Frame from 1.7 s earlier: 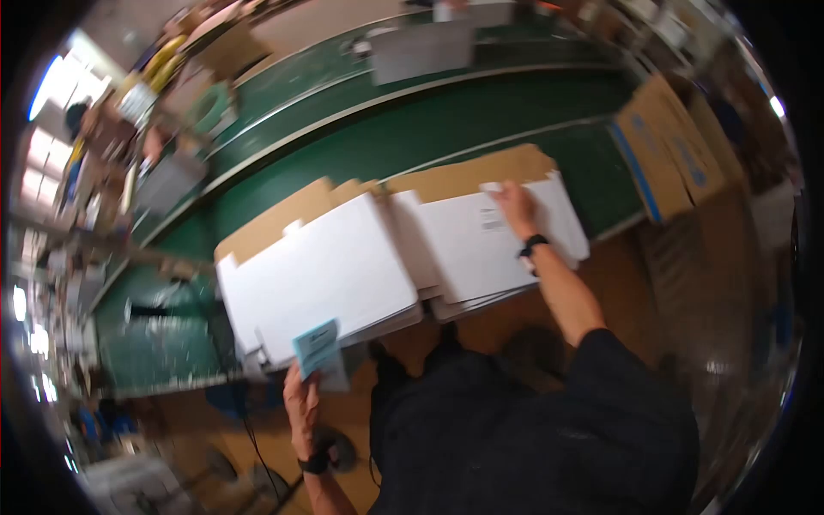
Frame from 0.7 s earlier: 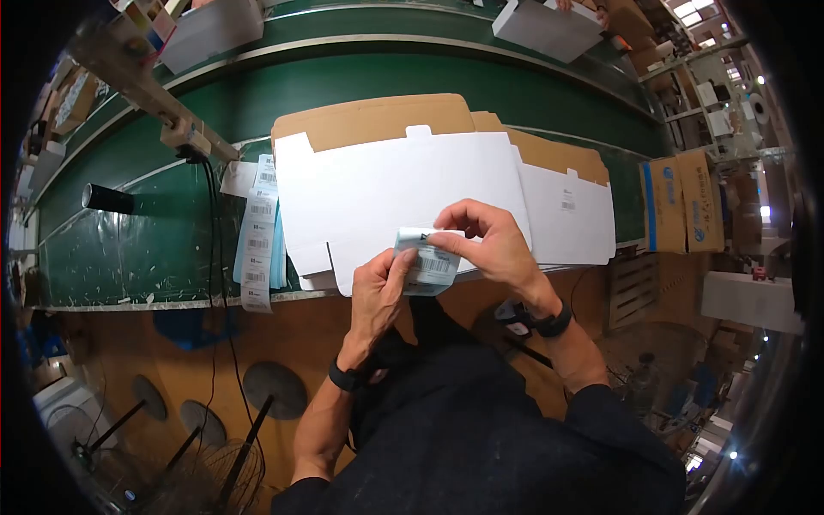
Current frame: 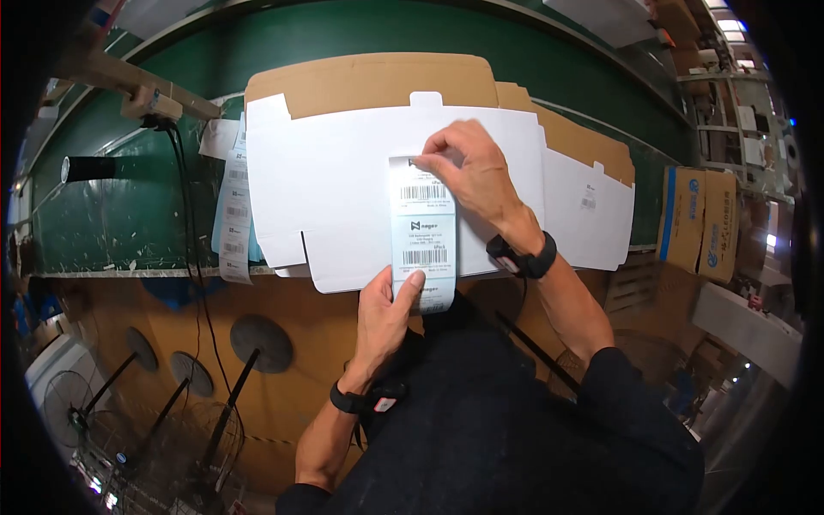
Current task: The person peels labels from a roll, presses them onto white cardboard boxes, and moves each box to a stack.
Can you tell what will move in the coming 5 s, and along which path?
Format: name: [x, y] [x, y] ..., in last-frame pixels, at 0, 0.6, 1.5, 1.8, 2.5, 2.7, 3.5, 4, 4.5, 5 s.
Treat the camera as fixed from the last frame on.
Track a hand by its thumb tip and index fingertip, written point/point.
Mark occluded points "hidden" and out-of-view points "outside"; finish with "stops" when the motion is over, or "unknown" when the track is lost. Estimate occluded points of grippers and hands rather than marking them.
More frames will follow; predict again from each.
blue-backed barcode label strip: [424, 242] [420, 232] [460, 272] [450, 277] [453, 262] [386, 235] [310, 208] [384, 292] [478, 339] [420, 304]
flat white cardboard box: [390, 178] [390, 178] [390, 178] [390, 178] [396, 164] [396, 166] [434, 168] [555, 190] [584, 202] [584, 202]
left hand: [419, 273]/[424, 267] [416, 270]/[421, 265] [404, 288]/[407, 280] [395, 290]/[398, 285] [426, 261]/[425, 246] [374, 245]/[367, 220] [311, 260]/[293, 220] [384, 330]/[385, 314] [455, 365]/[455, 333] [395, 290]/[396, 295]
right hand: [421, 165]/[431, 156] [408, 146]/[425, 121] [382, 154]/[427, 108] [412, 181]/[454, 107] [497, 217]/[540, 183] [498, 216]/[541, 188] [557, 219]/[571, 203] [625, 235]/[634, 230] [506, 337]/[493, 304] [436, 298]/[434, 283]

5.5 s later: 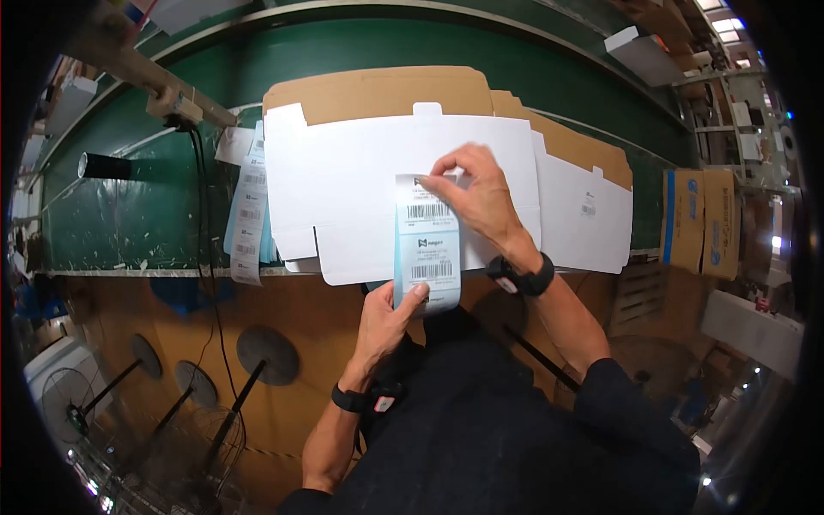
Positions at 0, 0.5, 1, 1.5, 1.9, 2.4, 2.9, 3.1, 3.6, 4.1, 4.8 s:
blue-backed barcode label strip: [427, 250] [424, 226] [423, 224] [423, 260] [444, 257] [437, 231] [441, 252] [415, 250] [338, 254] [408, 301] [419, 290]
flat white cardboard box: [399, 178] [399, 178] [399, 178] [399, 178] [399, 178] [399, 178] [399, 178] [398, 172] [473, 167] [555, 198] [584, 202]
left hand: [429, 291]/[430, 283] [419, 264]/[431, 264] [416, 261]/[429, 261] [419, 296]/[430, 299] [412, 255]/[415, 246] [424, 226]/[421, 215] [422, 248]/[422, 240] [380, 262]/[380, 251] [313, 288]/[320, 260] [407, 333]/[410, 319] [400, 286]/[411, 276]
right hand: [428, 184]/[438, 177] [415, 147]/[424, 146] [412, 144]/[425, 143] [400, 165]/[432, 127] [423, 173]/[443, 121] [440, 196]/[466, 118] [485, 200]/[523, 167] [486, 202]/[531, 172] [601, 197]/[609, 189] [625, 214]/[633, 211] [432, 286]/[428, 271]

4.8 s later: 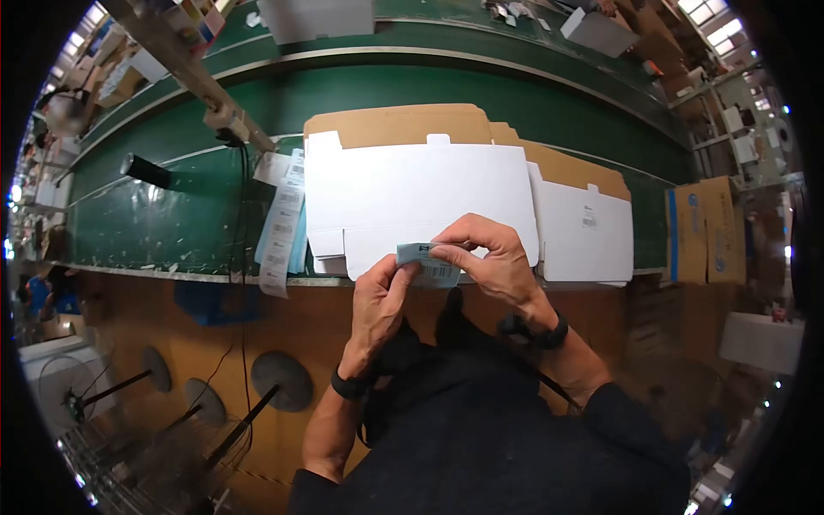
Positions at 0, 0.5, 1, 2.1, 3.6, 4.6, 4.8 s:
blue-backed barcode label strip: [427, 264] [430, 263] [437, 233] [464, 272] [391, 256] [493, 282] [488, 285]
flat white cardboard box: [418, 193] [418, 193] [418, 193] [418, 193] [419, 189] [580, 221] [580, 221]
left hand: [412, 263]/[421, 258] [432, 294]/[433, 289] [433, 267]/[442, 267] [427, 304]/[427, 299] [359, 278]/[361, 267] [476, 327]/[488, 309] [458, 328]/[465, 306]
right hand: [437, 255]/[434, 244] [434, 217]/[438, 206] [433, 168]/[442, 166] [420, 206]/[443, 145] [492, 203]/[537, 188] [600, 225]/[591, 204] [520, 273]/[505, 237]

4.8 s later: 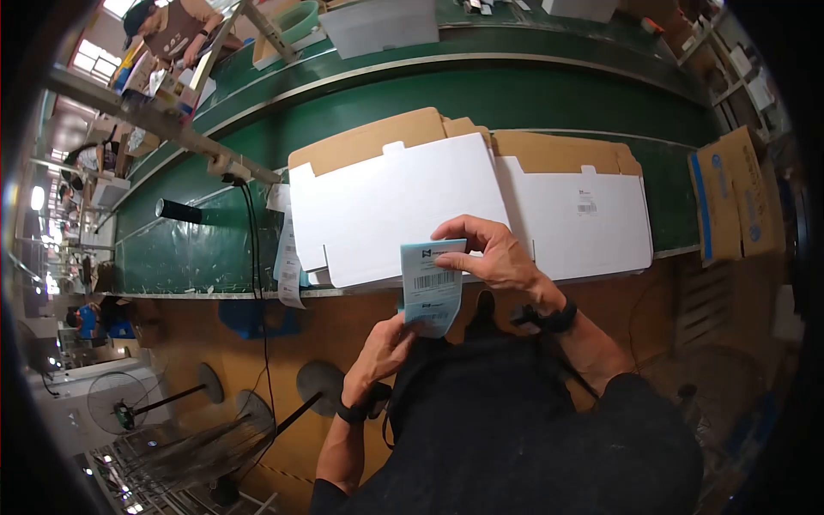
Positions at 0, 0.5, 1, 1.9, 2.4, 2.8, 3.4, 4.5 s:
blue-backed barcode label strip: [431, 286] [357, 262] [400, 254] [398, 233] [448, 259] [427, 241] [359, 259] [449, 285]
flat white cardboard box: [397, 202] [397, 202] [397, 202] [397, 202] [397, 202] [397, 202] [394, 202] [578, 197]
left hand: [415, 328]/[423, 307] [354, 259]/[367, 254] [394, 280]/[410, 283] [401, 263]/[410, 263] [400, 299]/[405, 291] [396, 263]/[396, 254] [342, 285]/[348, 269] [438, 312]/[445, 301]
right hand: [441, 271]/[435, 236] [354, 249]/[354, 242] [396, 197]/[403, 193] [386, 177]/[395, 168] [390, 205]/[397, 155] [407, 205]/[420, 142] [451, 209]/[491, 179] [544, 231]/[528, 186]

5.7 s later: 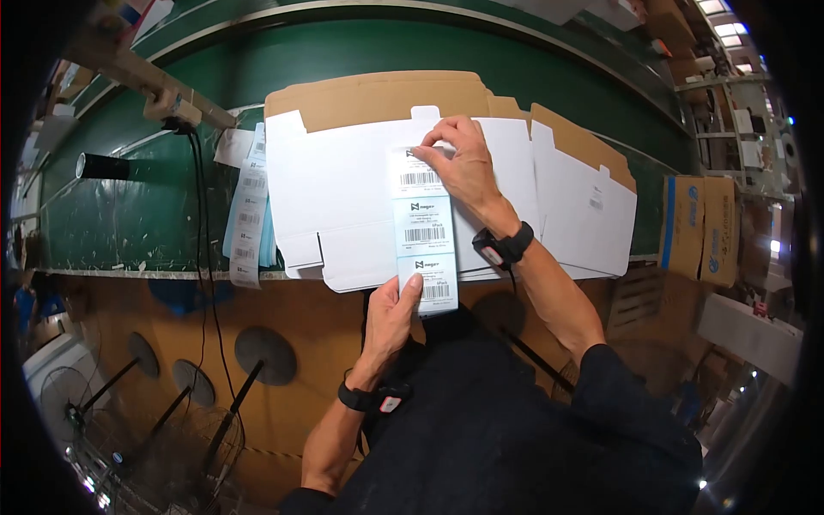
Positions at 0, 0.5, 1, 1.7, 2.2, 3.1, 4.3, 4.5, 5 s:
blue-backed barcode label strip: [424, 234] [425, 235] [447, 247] [377, 233] [358, 261] [434, 307] [437, 243] [432, 238] [449, 292]
flat white cardboard box: [399, 182] [399, 182] [399, 182] [394, 170] [520, 189] [583, 209] stops
left hand: [417, 276]/[430, 277] [428, 284]/[434, 283] [420, 259]/[421, 244] [349, 260]/[347, 246] [347, 301]/[344, 284] [428, 320]/[423, 290] [435, 280]/[439, 270] [428, 274]/[436, 268] [436, 331]/[436, 325]
right hand: [418, 154]/[426, 150] [410, 149]/[426, 129] [416, 171]/[441, 112] [486, 213]/[536, 181] [617, 225]/[628, 217] [455, 299]/[448, 276] [424, 161]/[433, 159] [422, 152]/[432, 150] [410, 173]/[434, 128]

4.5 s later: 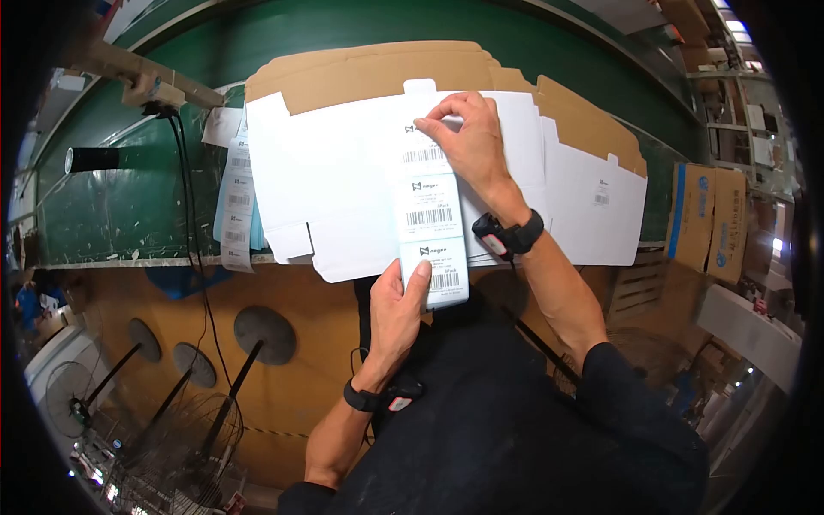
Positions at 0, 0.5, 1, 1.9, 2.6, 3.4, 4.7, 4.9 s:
blue-backed barcode label strip: [430, 221] [449, 278] [453, 233] [348, 220] [367, 263] [429, 291] [428, 224] [439, 281]
flat white cardboard box: [390, 162] [390, 162] [390, 162] [388, 164] [589, 206] [593, 195] stops
left hand: [425, 262]/[434, 254] [434, 319]/[434, 313] [409, 265]/[415, 248] [331, 236]/[333, 215] [361, 306]/[361, 278] [408, 289]/[411, 270] [424, 266]/[429, 266] [424, 310]/[424, 309]
right hand: [420, 126]/[431, 124] [406, 149]/[434, 99] [431, 184]/[464, 93] [489, 186]/[540, 165] [642, 230]/[647, 224] [423, 286]/[423, 262] [416, 138]/[438, 112] [407, 156]/[441, 100]

